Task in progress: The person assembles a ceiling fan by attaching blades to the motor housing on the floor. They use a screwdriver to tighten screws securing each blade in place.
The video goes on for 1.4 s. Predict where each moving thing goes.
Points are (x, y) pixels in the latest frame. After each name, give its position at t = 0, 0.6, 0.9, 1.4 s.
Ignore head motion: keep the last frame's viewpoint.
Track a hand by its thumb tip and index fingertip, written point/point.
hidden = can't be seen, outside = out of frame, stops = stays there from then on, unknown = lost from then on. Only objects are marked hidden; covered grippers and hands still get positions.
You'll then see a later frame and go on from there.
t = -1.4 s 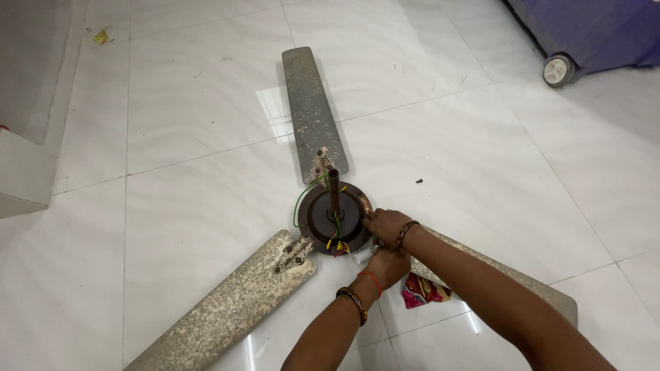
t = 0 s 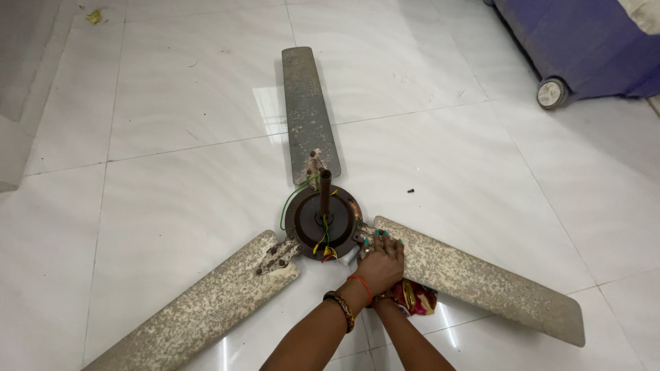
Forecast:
right hand: (360, 259)/(357, 251) (337, 258)/(344, 240) (340, 276)/(343, 265) (427, 342)/(426, 341)

